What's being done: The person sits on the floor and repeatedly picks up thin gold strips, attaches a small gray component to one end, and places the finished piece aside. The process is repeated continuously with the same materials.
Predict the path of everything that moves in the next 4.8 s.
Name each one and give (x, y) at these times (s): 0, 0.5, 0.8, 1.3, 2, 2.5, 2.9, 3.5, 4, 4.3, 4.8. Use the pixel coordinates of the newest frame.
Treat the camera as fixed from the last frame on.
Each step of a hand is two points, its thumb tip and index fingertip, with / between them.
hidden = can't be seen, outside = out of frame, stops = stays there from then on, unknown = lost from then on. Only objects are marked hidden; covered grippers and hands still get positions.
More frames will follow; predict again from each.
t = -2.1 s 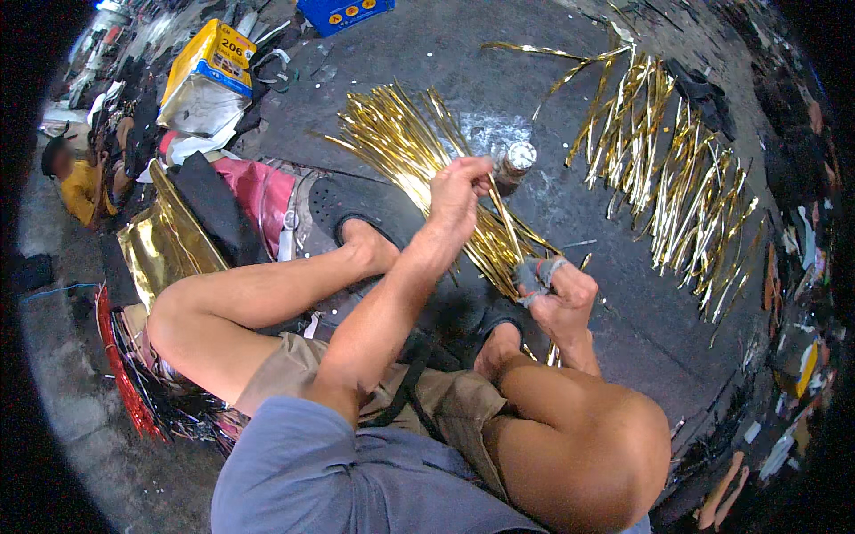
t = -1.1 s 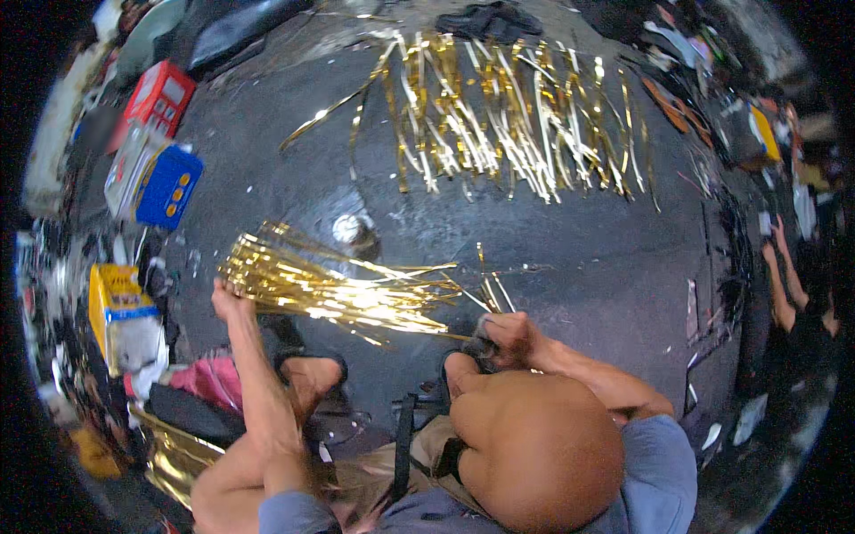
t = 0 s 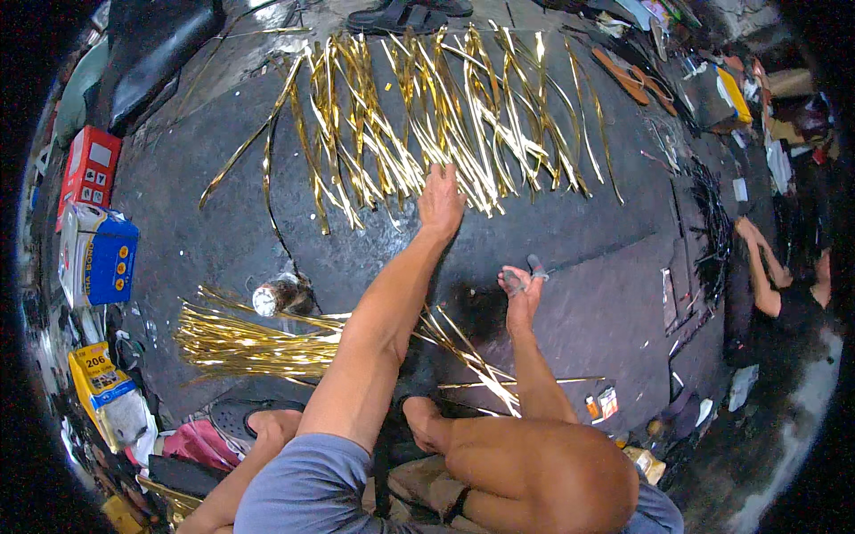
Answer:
scissors with gray wrapped handles: (524, 275) (516, 274) (586, 312) (721, 430) (476, 342) (387, 353) (356, 371) (394, 406) (424, 390) (484, 155) (472, 125)
thin gold strip: hidden (421, 113) (474, 171) (467, 249) (456, 345) (381, 350) (335, 357) (276, 382) (301, 381) hidden hidden
left hand: (462, 195)/(451, 174) (445, 185)/(443, 176) (570, 275)/(579, 271) unknown
right hand: (507, 277)/(528, 259) (509, 273)/(523, 256) (581, 303)/(594, 295) (735, 423)/(749, 398) (459, 362)/(457, 337) (385, 369)/(380, 351) (354, 385)/(347, 372) (401, 419)/(386, 412) (437, 392)/(434, 382) (478, 160)/(474, 160) (475, 110)/(460, 119)

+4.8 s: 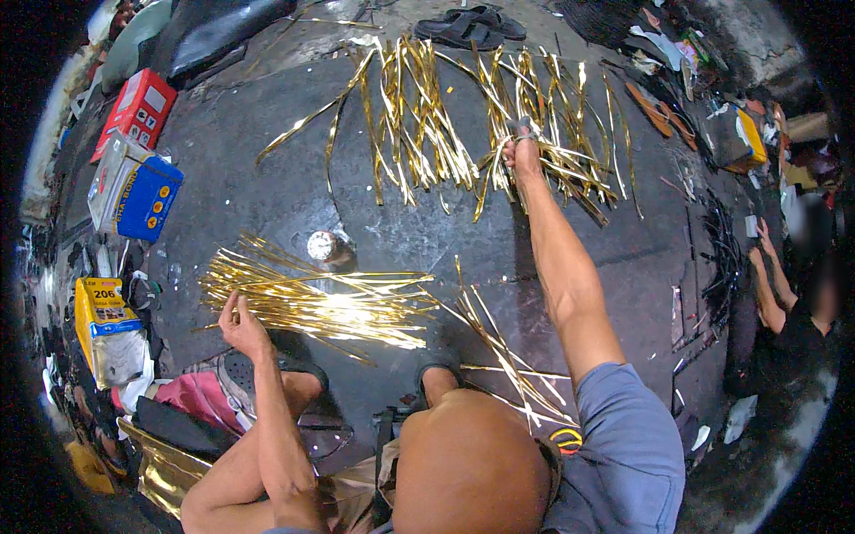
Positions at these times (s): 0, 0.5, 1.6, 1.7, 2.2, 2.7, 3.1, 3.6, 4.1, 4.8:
scissors with gray wrapped handles: (521, 135) (727, 298) (422, 298) (413, 302) (401, 304) (419, 344) (459, 361) (585, 392) (605, 207) (707, 246)
thin gold strip: (556, 171) (650, 227) (409, 294) (400, 297) (389, 308) (328, 307) (314, 324) (418, 309) (516, 363) hidden
thin gold strip: hidden hidden (574, 157) (574, 157) (574, 157) (574, 157) (574, 157) (574, 157) (574, 157) (631, 256)
left hand: (242, 295)/(233, 290) (406, 286)/(408, 273) (397, 285)/(389, 271) (389, 285)/(380, 274) (365, 281)/(370, 278) (253, 262)/(257, 263) (197, 269)/(200, 271) (313, 231)/(319, 238) (480, 334)/(474, 311) (466, 326)/(465, 308)
right hand: (526, 122)/(510, 129) (747, 300)/(718, 255) (417, 317)/(414, 290) (411, 313)/(411, 293) (397, 312)/(402, 297) (418, 353)/(419, 340) (451, 367)/(448, 358) (565, 410)/(568, 392) (597, 203)/(590, 198) (715, 244)/(693, 222)

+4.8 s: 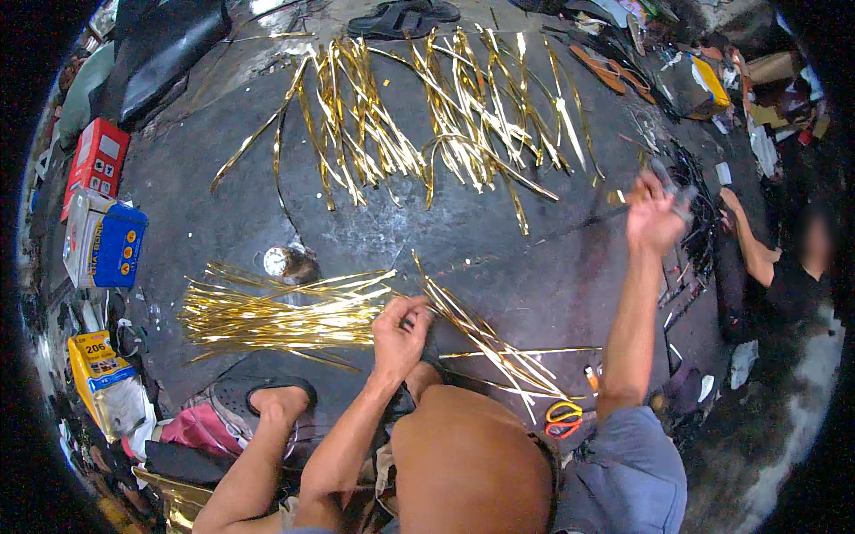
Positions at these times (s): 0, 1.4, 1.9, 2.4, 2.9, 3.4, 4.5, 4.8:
scissors with gray wrapped handles: (672, 195) (459, 253) (412, 252) (446, 244) (411, 278) (360, 304) (425, 354) (477, 350)
thin gold strip: (594, 218) (417, 273) (415, 266) (426, 246) (411, 261) (358, 291) (288, 332) (311, 328)
left hand: (430, 318)/(425, 299) (373, 295)/(371, 291) (386, 248)/(377, 252) (420, 252)/(415, 249) (391, 272)/(393, 263) (320, 280)/(321, 282) (158, 306)/(161, 309) (174, 281)/(176, 284)
right hand: (681, 192)/(654, 172) (448, 267)/(460, 243) (394, 274)/(406, 241) (454, 271)/(435, 234) (417, 295)/(411, 274) (365, 313)/(358, 297) (423, 366)/(417, 350) (477, 360)/(471, 346)

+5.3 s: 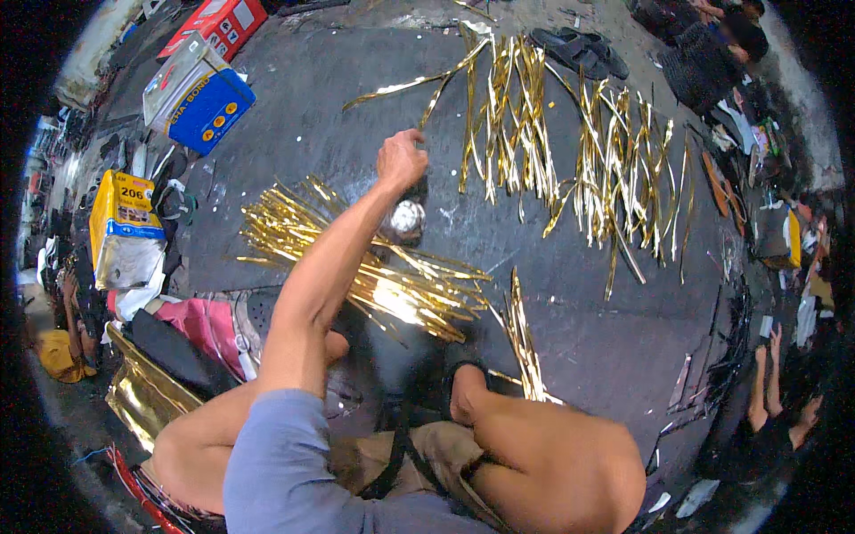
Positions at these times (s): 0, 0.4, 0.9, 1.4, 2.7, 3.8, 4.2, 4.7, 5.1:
scissors with gray wrapped handles: (571, 398) (589, 407) (602, 378) (617, 335) (488, 330) (601, 442) (596, 445) (535, 328) (504, 307)
thin gold strip: (436, 97) (478, 65) (777, 360) (601, 296) (424, 287) (498, 320) (542, 380) (544, 332) (509, 303)
left hand: (423, 154)/(421, 145) (497, 136)/(499, 123) (767, 358)/(757, 353) (600, 267)/(606, 238) (373, 232)/(373, 228) (426, 232)/(424, 222) (520, 335)/(519, 322) (525, 316)/(522, 308) (482, 284)/(483, 274)
right hand: (560, 445)/(568, 438) (574, 405)/(586, 393) (690, 333)/(718, 319) (595, 343)/(629, 311) (482, 339)/(491, 325) (581, 444)/(598, 425) (574, 446)/(592, 434) (532, 343)/(539, 322) (501, 323)/(508, 309)

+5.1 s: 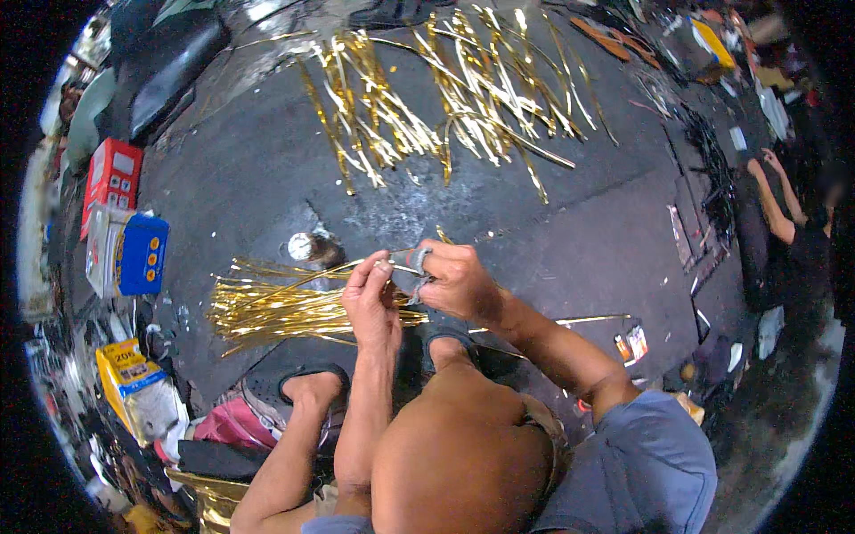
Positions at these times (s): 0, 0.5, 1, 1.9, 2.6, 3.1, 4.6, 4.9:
scissors with gray wrapped handles: (413, 274) (393, 313) (452, 325) (460, 290) (432, 274) (458, 273) (574, 345) (612, 293)
thin gold strip: (406, 268) (323, 293) (301, 317) (311, 263) (365, 267) (390, 271) hidden hidden
thin gold strip: hidden hidden hidden hidden hidden hidden (386, 101) (497, 80)
left hand: (384, 265)/(381, 256) (266, 268)/(267, 264) (179, 289)/(182, 291) (226, 248)/(240, 230) (316, 263)/(309, 251) (360, 267)/(353, 252) (425, 139)/(422, 133) (601, 115)/(601, 101)
right hand: (420, 289)/(416, 273) (399, 329)/(387, 310) (448, 340)/(447, 322) (449, 294)/(453, 283) (428, 290)/(420, 255) (453, 285)/(453, 272) (558, 356)/(570, 353) (596, 298)/(612, 276)

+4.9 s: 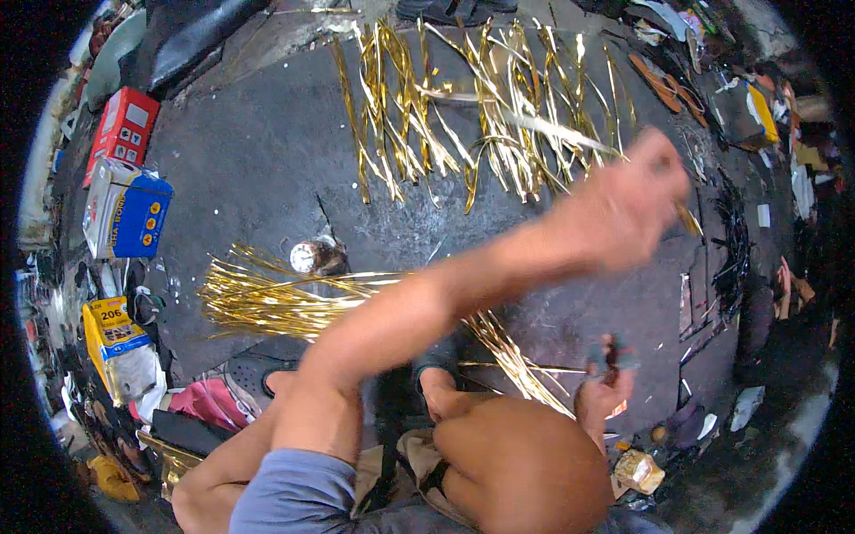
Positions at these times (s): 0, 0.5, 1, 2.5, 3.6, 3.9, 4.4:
scissors with gray wrapped handles: (609, 360) (676, 363) (584, 325) (387, 334) (437, 344) (491, 114) (490, 117)
thin gold strip: (554, 131) (566, 311) (532, 316) (327, 311) (312, 335) hidden hidden
left hand: (657, 205)/(661, 189) (702, 363)/(709, 364) (512, 296)/(511, 283) (278, 278)/(279, 277) (194, 292)/(200, 302) (223, 285)/(211, 289) (329, 253)/(322, 245)
right hand: (592, 361)/(613, 344) (686, 358)/(675, 330) (578, 352)/(605, 309) (387, 343)/(385, 331) (453, 346)/(447, 332) (480, 127)/(490, 109) (481, 129)/(485, 110)

